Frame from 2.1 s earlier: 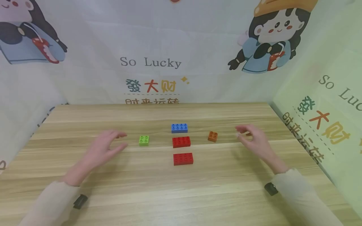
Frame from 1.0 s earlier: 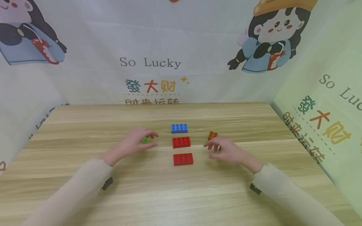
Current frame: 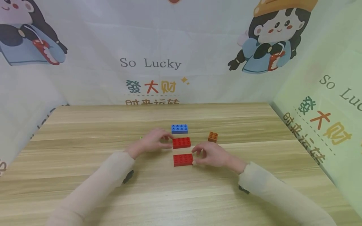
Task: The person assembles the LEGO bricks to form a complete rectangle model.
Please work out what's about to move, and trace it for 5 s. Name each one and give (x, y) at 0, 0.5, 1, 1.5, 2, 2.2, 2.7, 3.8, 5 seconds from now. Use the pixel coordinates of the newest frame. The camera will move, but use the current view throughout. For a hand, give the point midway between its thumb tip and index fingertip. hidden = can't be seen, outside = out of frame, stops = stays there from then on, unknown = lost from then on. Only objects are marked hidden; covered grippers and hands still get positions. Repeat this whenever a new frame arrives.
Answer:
red 2x4 brick: (182, 143) (182, 142) (181, 143) (177, 147) (172, 152) (171, 154) (175, 154) stops
red 2x4 brick: (183, 159) (183, 160) (185, 159) (190, 158) (198, 154) (199, 153) (195, 152) stops
left hand: (169, 141) (171, 141) (171, 141) (166, 144) (162, 150) (162, 151) (164, 152) stops
right hand: (187, 154) (186, 156) (187, 155) (192, 154) (198, 152) (199, 150) (196, 149) (195, 150) (195, 144)

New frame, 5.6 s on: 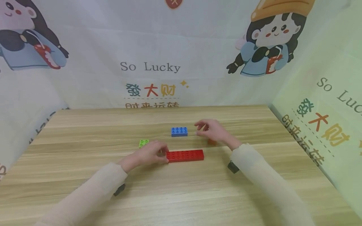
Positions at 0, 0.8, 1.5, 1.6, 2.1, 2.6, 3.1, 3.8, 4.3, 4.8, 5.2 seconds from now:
blue 2x4 brick: (179, 132) (179, 132) (179, 131) (179, 131) (180, 131) (183, 131) (185, 135) (186, 144) (186, 149) stops
right hand: (190, 129) (183, 126) (178, 128) (178, 128) (178, 130) (181, 129) (184, 133) (185, 141) (184, 146) stops

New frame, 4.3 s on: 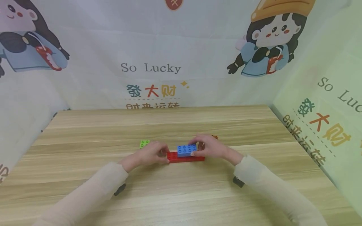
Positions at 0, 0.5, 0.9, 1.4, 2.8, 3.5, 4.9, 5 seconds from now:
left hand: (166, 154) (166, 155) (166, 154) (166, 155) (175, 148) (177, 147) (177, 149) (177, 149)

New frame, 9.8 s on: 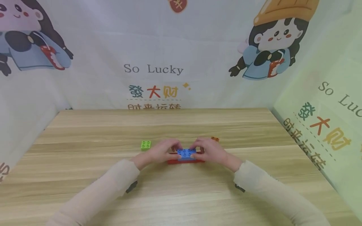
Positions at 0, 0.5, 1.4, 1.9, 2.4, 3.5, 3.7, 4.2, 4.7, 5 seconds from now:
orange 2x2 brick: (215, 139) (215, 139) (215, 139) (215, 139) (215, 139) (214, 141) (215, 141) (214, 142) (211, 146) (210, 148)
right hand: (186, 151) (185, 150) (199, 136) (208, 131) (210, 134) (207, 140) (207, 140) (206, 141) (203, 145) (202, 147)

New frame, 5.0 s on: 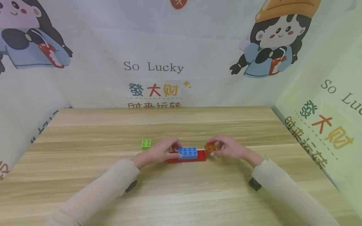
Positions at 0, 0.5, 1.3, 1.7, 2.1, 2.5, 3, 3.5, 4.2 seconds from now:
orange 2x2 brick: (210, 148) (207, 151) (202, 152) stops
right hand: (203, 146) (199, 148) stops

